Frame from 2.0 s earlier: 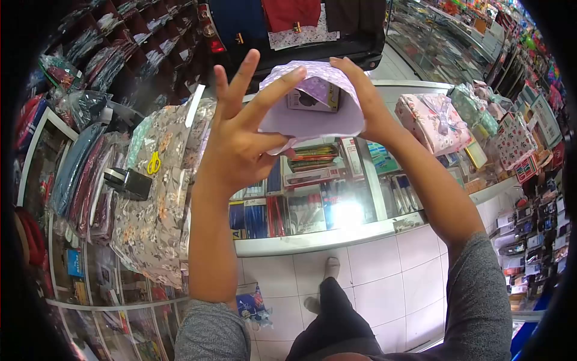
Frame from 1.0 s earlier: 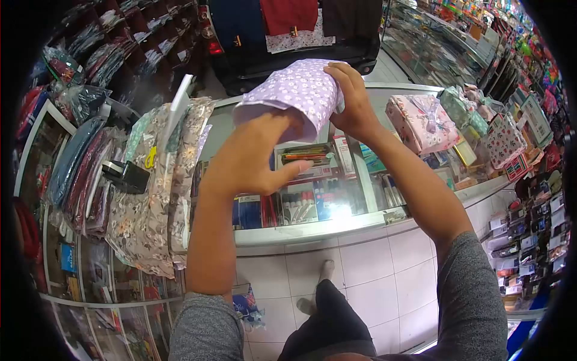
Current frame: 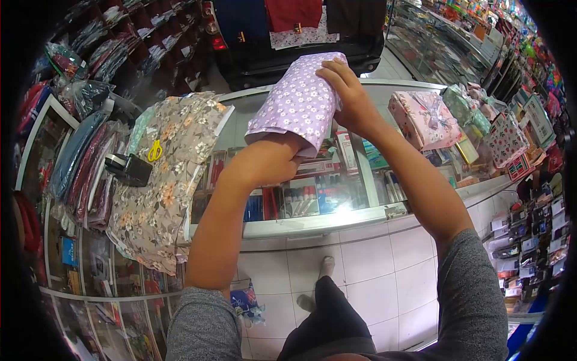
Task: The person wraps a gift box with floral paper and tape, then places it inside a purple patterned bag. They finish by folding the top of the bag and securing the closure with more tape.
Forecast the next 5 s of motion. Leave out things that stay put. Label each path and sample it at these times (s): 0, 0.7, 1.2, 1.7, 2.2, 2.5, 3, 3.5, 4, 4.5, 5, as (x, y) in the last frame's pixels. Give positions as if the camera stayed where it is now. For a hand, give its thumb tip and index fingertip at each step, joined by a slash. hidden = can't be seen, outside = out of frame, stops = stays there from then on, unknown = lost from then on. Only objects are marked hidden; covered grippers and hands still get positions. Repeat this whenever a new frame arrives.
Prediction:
purple floral paper bag: (297, 104) (304, 87) (317, 98) (330, 110) (297, 93) (291, 90) (292, 88) (296, 104) (300, 129) (302, 84) (288, 84)
left hand: (292, 161)/(298, 144) (205, 90)/(228, 75) (282, 114)/(274, 88) (290, 124)/(267, 59) (273, 113)/(251, 67) (267, 110)/(244, 69) (267, 111)/(245, 70) (270, 112)/(245, 77) (291, 125)/(270, 83) (294, 137)/(264, 85) (282, 132)/(263, 92)
right hand: (331, 102)/(318, 73) (330, 98)/(340, 61) (322, 107)/(337, 60) (321, 126)/(324, 69) (319, 114)/(370, 55) (325, 111)/(324, 87) (337, 108)/(345, 104) (342, 93)/(357, 56) (320, 132)/(324, 70) (310, 144)/(310, 89) (311, 138)/(314, 84)

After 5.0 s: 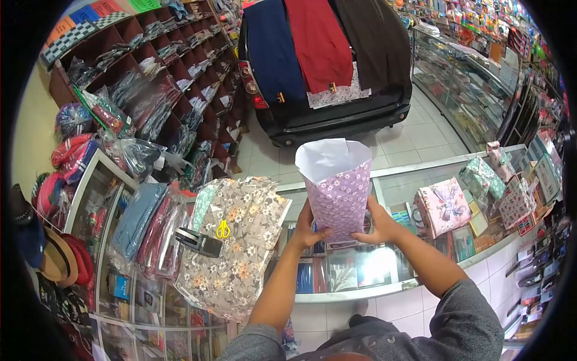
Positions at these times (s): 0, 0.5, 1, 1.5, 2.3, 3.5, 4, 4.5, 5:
purple floral paper bag: (336, 192) (328, 190) (329, 189) (335, 190) (352, 203) (344, 237) (340, 218) (317, 213) (321, 210)
left hand: (333, 233)/(315, 192) (325, 231)/(317, 201) (326, 229)/(315, 197) (330, 229)/(320, 193) (336, 244)/(323, 199) (337, 252)/(322, 222) (333, 240)/(310, 199) (273, 215)/(287, 196) (326, 240)/(280, 189)
right hand: (353, 238)/(356, 193) (351, 239)/(353, 193) (350, 237)/(354, 192) (350, 236)/(355, 193) (359, 245)/(377, 183) (346, 268)/(361, 224) (346, 253)/(359, 214) (347, 252)/(367, 222) (335, 239)/(348, 198)

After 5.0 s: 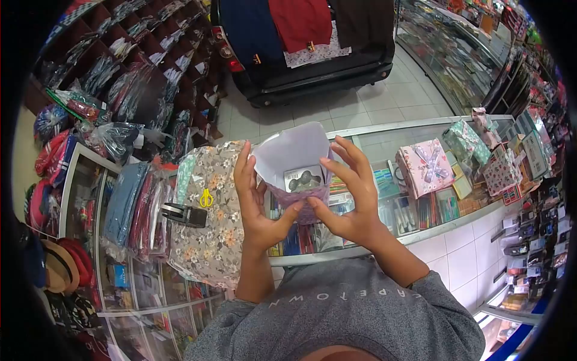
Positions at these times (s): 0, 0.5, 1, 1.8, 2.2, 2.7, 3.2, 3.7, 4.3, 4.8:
left hand: (303, 203)/(252, 155) (295, 192)/(274, 167) (301, 200)/(294, 182) (309, 192)/(299, 185) (312, 193)/(242, 156) (314, 202)/(264, 180) (308, 198)/(273, 180) (301, 200)/(275, 186) (299, 198)/(279, 191) (300, 200)/(273, 190)
right hand: (312, 202)/(322, 160) (311, 191)/(327, 158) (304, 206)/(328, 164) (324, 188)/(323, 175) (323, 189)/(328, 176) (322, 197)/(339, 124) (318, 201)/(330, 165) (317, 200)/(330, 183) (321, 192)/(331, 180) (322, 199)/(337, 171)

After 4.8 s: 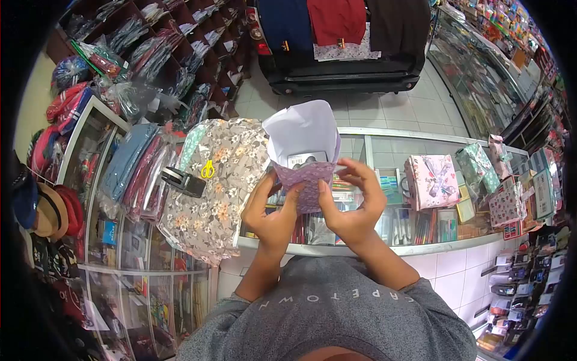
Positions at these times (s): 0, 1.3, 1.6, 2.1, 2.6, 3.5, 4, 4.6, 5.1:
purple floral paper bag: (303, 157) (306, 156) (303, 158) (301, 158) (302, 158) (329, 158) (321, 195) (325, 196) (316, 200)
left hand: (299, 185)/(274, 169) (301, 182)/(275, 168) (299, 179)/(275, 165) (299, 182)/(284, 173) (297, 187)/(287, 174) (313, 188)/(321, 155) (319, 235)/(311, 187) (309, 206)/(290, 168) (295, 215)/(294, 191)
right hand: (321, 187)/(341, 160) (329, 169)/(346, 142) (323, 174)/(334, 157) (322, 178)/(327, 165) (314, 186)/(316, 170) (307, 196)/(361, 154) (345, 222)/(336, 170) (347, 219)/(345, 185) (341, 220)/(336, 195)

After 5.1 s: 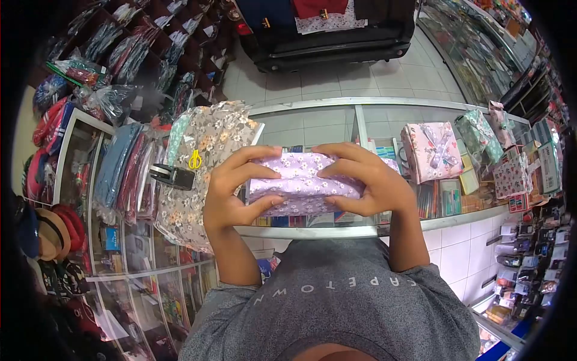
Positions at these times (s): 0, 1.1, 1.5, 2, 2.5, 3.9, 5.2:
purple floral paper bag: (302, 183) (305, 183) (304, 189) (308, 190) (307, 192) (326, 189) (331, 211)
left hand: (281, 201)/(276, 176) (278, 172)/(267, 151) (276, 182)/(265, 160) (278, 184)/(268, 159) (285, 189)/(277, 167) (307, 198)/(313, 189) (308, 195)/(311, 188)
right hand: (333, 202)/(325, 175) (323, 192)/(323, 163) (319, 203)/(319, 164) (322, 197)/(326, 170) (328, 204)/(327, 174) (334, 200)/(331, 191) (344, 204)/(343, 193)

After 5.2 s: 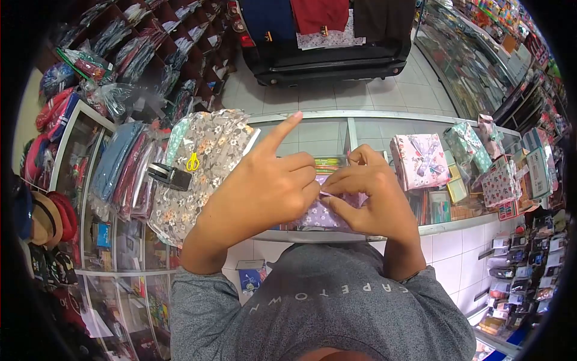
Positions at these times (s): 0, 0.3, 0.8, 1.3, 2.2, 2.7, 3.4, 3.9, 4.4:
purple floral paper bag: (320, 206) (306, 225) (292, 212) (312, 155) (304, 163) (302, 163) (294, 156) (297, 144) (308, 148)
left hand: (299, 190)/(302, 184) (289, 199)/(286, 185) (271, 188)/(270, 175) (283, 182)/(240, 103) (304, 193)/(252, 137) (308, 190)/(253, 143) (303, 180)/(243, 145) (312, 178)/(243, 143) (318, 176)/(308, 143)
right hand: (332, 201)/(332, 191) (312, 209)/(317, 202) (316, 206)/(318, 198) (342, 162)/(345, 156) (335, 162)/(338, 154) (330, 154)/(333, 146) (318, 160)/(339, 118) (296, 202)/(332, 133) (313, 195)/(322, 136)

